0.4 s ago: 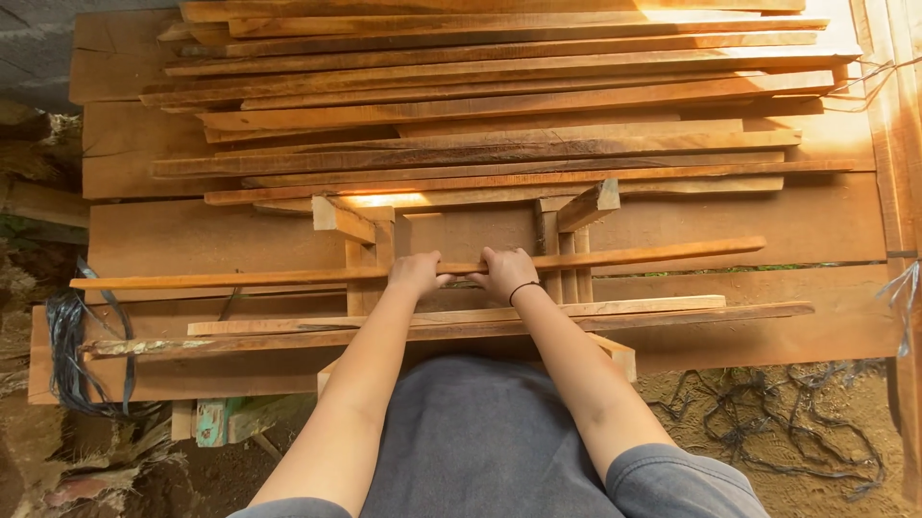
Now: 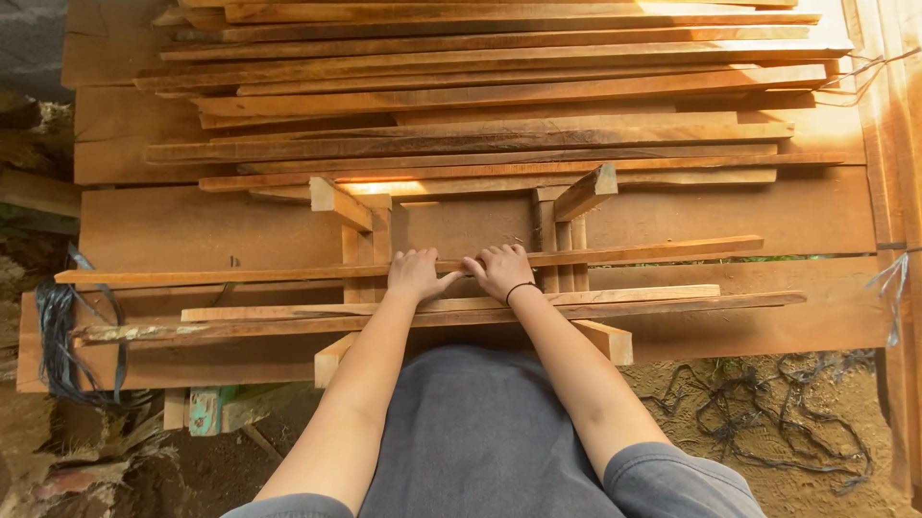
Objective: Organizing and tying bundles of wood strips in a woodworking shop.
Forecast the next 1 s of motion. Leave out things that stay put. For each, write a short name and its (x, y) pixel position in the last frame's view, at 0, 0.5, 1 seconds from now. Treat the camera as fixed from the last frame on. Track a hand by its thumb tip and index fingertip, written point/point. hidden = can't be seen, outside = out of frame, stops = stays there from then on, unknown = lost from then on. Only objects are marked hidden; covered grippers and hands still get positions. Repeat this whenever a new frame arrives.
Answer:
long orange-brown wood strip: (413, 268) (414, 280) (418, 291)
left hand: (455, 273)/(435, 265) (450, 275)/(436, 271) (442, 278)/(435, 284)
right hand: (464, 261)/(478, 263) (467, 283)/(482, 267) (477, 279)/(491, 284)

